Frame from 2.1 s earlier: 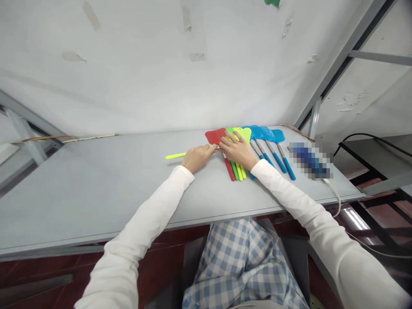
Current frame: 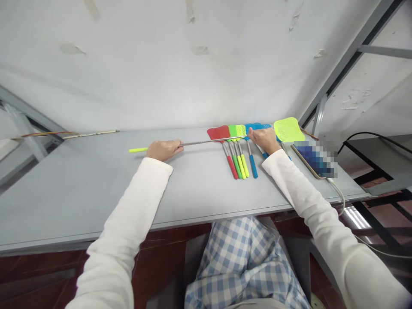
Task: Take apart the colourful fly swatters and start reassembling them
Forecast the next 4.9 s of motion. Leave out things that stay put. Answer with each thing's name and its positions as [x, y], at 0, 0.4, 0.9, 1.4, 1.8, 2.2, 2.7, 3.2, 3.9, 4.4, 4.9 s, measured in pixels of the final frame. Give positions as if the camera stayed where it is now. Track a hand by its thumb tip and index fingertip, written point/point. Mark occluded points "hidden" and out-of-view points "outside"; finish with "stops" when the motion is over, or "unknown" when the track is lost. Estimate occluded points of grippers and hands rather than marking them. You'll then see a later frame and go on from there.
yellow telescopic fly swatter: [218, 140] [215, 139] [216, 138] [208, 138] [211, 140] [229, 139] [194, 130] [193, 136] [200, 136] [198, 136] [197, 138]
left hand: [180, 146]/[178, 149] [174, 146]/[172, 150] [167, 146]/[163, 150] [161, 141]/[155, 150] [161, 142]/[158, 150] [178, 139]/[175, 147] [140, 137]/[140, 147] [144, 140]/[142, 149] [167, 137]/[166, 144] [164, 138]/[163, 146] [164, 138]/[162, 146]
right hand: [249, 129]/[256, 139] [252, 129]/[258, 139] [256, 126]/[259, 136] [257, 124]/[257, 129] [256, 126]/[260, 137] [247, 128]/[253, 139] [260, 115]/[262, 108] [276, 113]/[279, 118] [256, 123]/[266, 110] [246, 137]/[246, 118] [245, 141]/[246, 122]

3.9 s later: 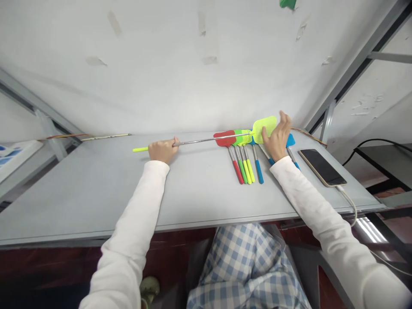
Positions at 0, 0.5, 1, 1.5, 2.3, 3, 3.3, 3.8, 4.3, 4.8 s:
yellow telescopic fly swatter: [207, 140] [205, 140] [204, 142] [207, 145] [220, 147] [215, 146] [217, 150] [220, 147] [225, 151] [225, 145]
left hand: [175, 141]/[174, 148] [173, 141]/[171, 150] [173, 141]/[171, 149] [175, 142]/[173, 150] [208, 144]/[204, 152] [203, 144]/[198, 151] [212, 146]/[206, 154] [218, 149]/[212, 152] [222, 155]/[216, 155] [207, 149]/[201, 150]
right hand: [263, 128]/[272, 116] [252, 142]/[252, 123] [251, 146]/[252, 128] [243, 143]/[246, 145] [232, 147]/[233, 147] [247, 138]/[245, 137] [238, 142]/[236, 140] [231, 149]/[228, 139] [235, 149]/[231, 150] [238, 144]/[239, 144]

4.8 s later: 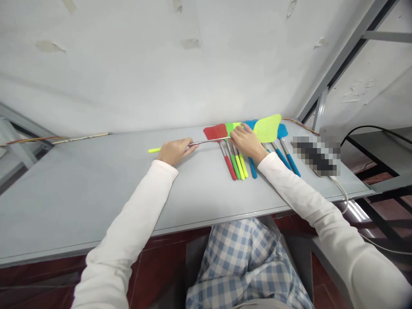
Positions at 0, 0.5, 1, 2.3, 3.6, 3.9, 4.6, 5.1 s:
yellow telescopic fly swatter: [216, 140] [225, 147] [206, 139] [195, 141] [220, 149] [219, 147] [199, 144] [205, 150]
left hand: [196, 145]/[190, 147] [209, 152]/[205, 154] [174, 145]/[171, 147] [144, 144]/[137, 154] [210, 146]/[205, 154] [214, 147]/[208, 154] [208, 149]/[205, 154] [209, 151]/[204, 160]
right hand: [229, 138]/[230, 138] [221, 147]/[223, 146] [237, 130]/[244, 136] [266, 114]/[276, 110] [243, 122]/[240, 124] [243, 119]/[239, 124] [240, 128]/[242, 120] [236, 135]/[236, 128]

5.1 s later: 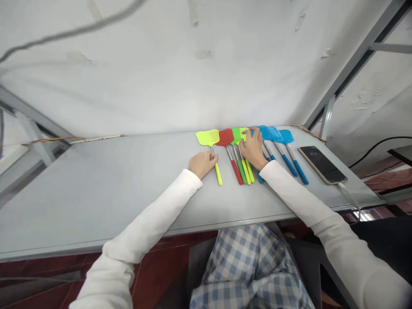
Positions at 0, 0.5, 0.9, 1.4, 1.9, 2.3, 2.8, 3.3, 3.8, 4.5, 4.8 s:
yellow telescopic fly swatter: [212, 154] [214, 154] [214, 156] [214, 155] [203, 155] [177, 159] [155, 163] [143, 163] [120, 167] stops
bunch of colourful fly swatters: [245, 154] [245, 154] [245, 154] [244, 153] [218, 158] [194, 159] [180, 162] [167, 161] [142, 163] stops
blue fly swatter head: [286, 136] [286, 136] [286, 136] [262, 136] [232, 139] [208, 140] [203, 140] [191, 140] [175, 141] [215, 152] [218, 144]
metal fly swatter rod: [290, 153] [289, 153] [289, 153] [262, 154] [231, 156] [208, 157] [200, 160] [185, 160] [165, 161] [194, 167] [198, 164]
blue fly swatter grip: [301, 172] [290, 174] [281, 175] [270, 177] [241, 181] [218, 181] [201, 184] [185, 183] [156, 187] hidden hidden
blue fly swatter: [280, 151] [279, 151] [278, 151] [257, 153] [228, 155] [205, 156] [197, 160] [181, 160] [160, 161] [184, 160] [182, 161]
left hand: [217, 155]/[211, 164] [221, 158]/[220, 153] [220, 159]/[222, 158] [221, 160]/[222, 158] [209, 159]/[214, 154] [184, 162]/[191, 157] [204, 162]/[204, 151] [189, 163]/[190, 152] [167, 165]/[162, 157] [192, 172]/[191, 168] [198, 168]/[199, 161]
right hand: [243, 140]/[243, 133] [275, 138]/[280, 138] [277, 150]/[285, 150] [257, 152]/[259, 149] [230, 157]/[230, 155] [207, 160]/[208, 150] [221, 156]/[215, 153] [228, 157]/[224, 156] [229, 157]/[225, 157] [314, 140]/[326, 120] unknown

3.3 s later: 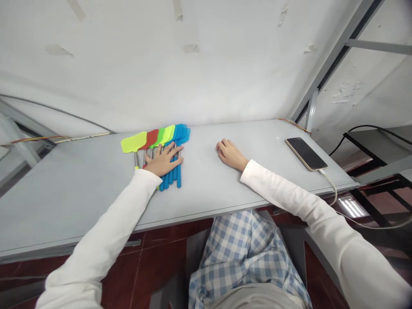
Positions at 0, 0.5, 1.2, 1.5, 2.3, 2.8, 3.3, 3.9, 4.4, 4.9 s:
yellow telescopic fly swatter: [136, 159] [112, 163] stops
bunch of colourful fly swatters: [160, 156] [135, 159] stops
blue fly swatter head: [183, 135] [167, 137] [206, 145] [209, 137] [243, 134] [236, 137] [243, 139] [238, 133] [243, 134] [236, 135]
metal fly swatter rod: [178, 154] [158, 157] [187, 161] [191, 157] [215, 142] [215, 142] [213, 143] [208, 143] stops
blue fly swatter grip: [179, 176] [151, 182] hidden hidden [183, 151] [185, 144] [181, 148] [177, 151] [180, 150] [177, 149]
blue fly swatter: [174, 154] [153, 157] [177, 154] stops
left hand: [183, 158]/[183, 148] [160, 161]/[155, 153] [186, 166]/[184, 162] [191, 162]/[192, 155] [222, 144]/[219, 140] [218, 145]/[223, 140] [216, 144]/[221, 142] [217, 141]/[218, 141] [218, 144]/[220, 145] [215, 146]/[219, 145]
right hand: [220, 151]/[217, 150] [221, 151]/[218, 151] [295, 131]/[305, 112] unknown

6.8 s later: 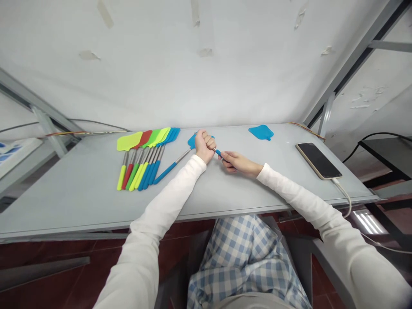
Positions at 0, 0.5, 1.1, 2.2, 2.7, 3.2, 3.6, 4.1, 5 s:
metal fly swatter rod: [207, 143] [212, 146] [214, 148] [226, 156] [233, 156] [232, 150] [232, 154] stops
blue fly swatter grip: [225, 159] [232, 157] [231, 163] [276, 150] [279, 153] stops
blue fly swatter: [185, 154] [185, 154] [185, 154] [185, 154] [185, 154] [183, 153] [210, 143] [211, 143] [214, 143]
left hand: [207, 130]/[200, 141] [207, 131]/[204, 140] [210, 130]/[205, 140] [224, 129]/[225, 135] [230, 134]/[232, 138] [189, 147]/[188, 144] [215, 142]/[215, 139] [216, 139]/[216, 139] [218, 140]/[221, 142]
right hand: [220, 152]/[221, 160] [226, 155]/[227, 160] [229, 155]/[227, 164] [276, 145]/[279, 142] [231, 155]/[232, 149] [228, 149]/[229, 146] [231, 145]/[226, 129] [243, 141]/[232, 133] [242, 143]/[229, 132]

